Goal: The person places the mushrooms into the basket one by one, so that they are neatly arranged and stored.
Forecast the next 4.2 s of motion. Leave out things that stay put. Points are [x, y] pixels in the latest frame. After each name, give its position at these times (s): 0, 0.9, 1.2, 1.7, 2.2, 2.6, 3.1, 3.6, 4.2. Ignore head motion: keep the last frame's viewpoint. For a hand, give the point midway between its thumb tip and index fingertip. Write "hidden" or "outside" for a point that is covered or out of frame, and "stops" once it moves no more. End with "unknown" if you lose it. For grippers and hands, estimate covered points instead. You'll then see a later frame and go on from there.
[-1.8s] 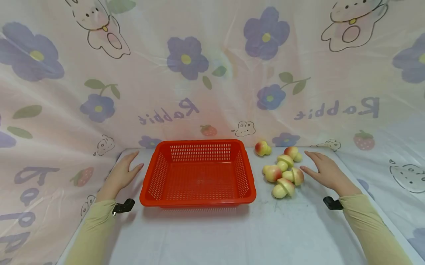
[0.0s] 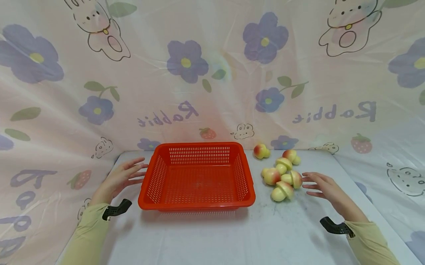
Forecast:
left hand: [143, 162] [147, 167] [149, 170] stops
right hand: [310, 174] [306, 185] [305, 186] [301, 187] [297, 187] [291, 188] stops

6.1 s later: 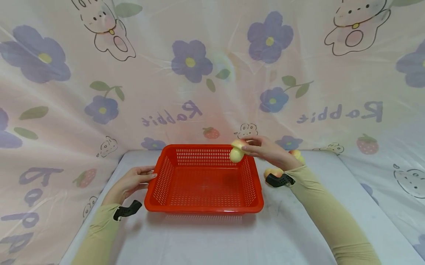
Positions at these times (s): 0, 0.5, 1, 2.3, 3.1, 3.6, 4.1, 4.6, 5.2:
yellow toy mushroom with red-tipped cap: [238, 150] [212, 152] [199, 159] [195, 168] [195, 169] [191, 169] [180, 171] stops
right hand: [243, 145] [215, 146] [201, 154] [196, 164] [196, 166] [195, 166] [196, 163] [197, 161] [199, 153]

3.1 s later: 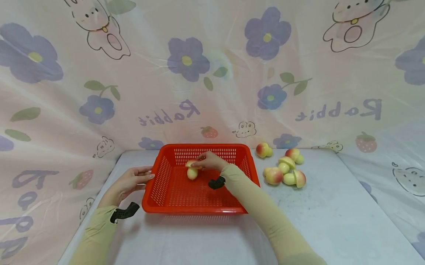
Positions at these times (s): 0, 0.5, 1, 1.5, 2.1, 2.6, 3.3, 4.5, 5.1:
yellow toy mushroom with red-tipped cap: [193, 169] [189, 169] [178, 172] stops
right hand: [194, 166] [193, 165] [194, 163] [194, 161] [197, 153] [205, 142] [236, 145] [307, 161] [320, 172]

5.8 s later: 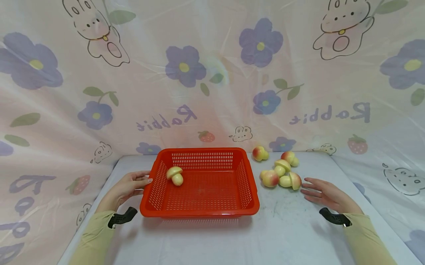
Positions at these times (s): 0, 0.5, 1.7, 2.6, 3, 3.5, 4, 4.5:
yellow toy mushroom with red-tipped cap: [292, 181] [292, 181] [290, 181] [292, 182] [296, 183] [297, 181] [295, 176] [286, 169]
right hand: [311, 181] [307, 179] [297, 181] [300, 183] [305, 181] [305, 178] [303, 171] [295, 163]

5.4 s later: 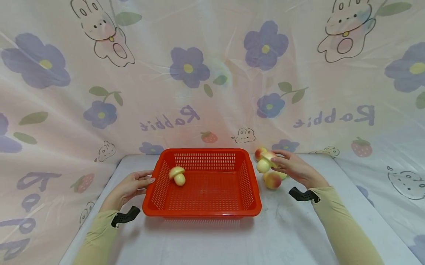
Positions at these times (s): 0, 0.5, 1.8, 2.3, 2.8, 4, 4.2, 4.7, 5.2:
yellow toy mushroom with red-tipped cap: [267, 162] [247, 159] [208, 162] [201, 166] [198, 171] [198, 175] stops
right hand: [273, 156] [251, 153] [208, 159] [202, 162] [199, 166] [199, 170] [199, 169] [200, 170] [202, 168]

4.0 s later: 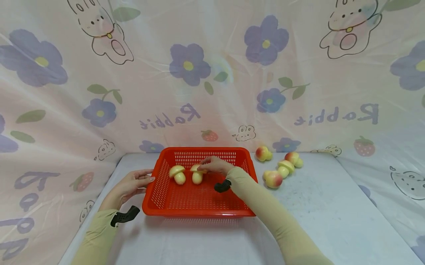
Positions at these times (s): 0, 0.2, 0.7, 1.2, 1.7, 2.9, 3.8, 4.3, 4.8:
right hand: [199, 169] [199, 168] [200, 169] [202, 167] [205, 158] [263, 142] [278, 167] [279, 175] [278, 177]

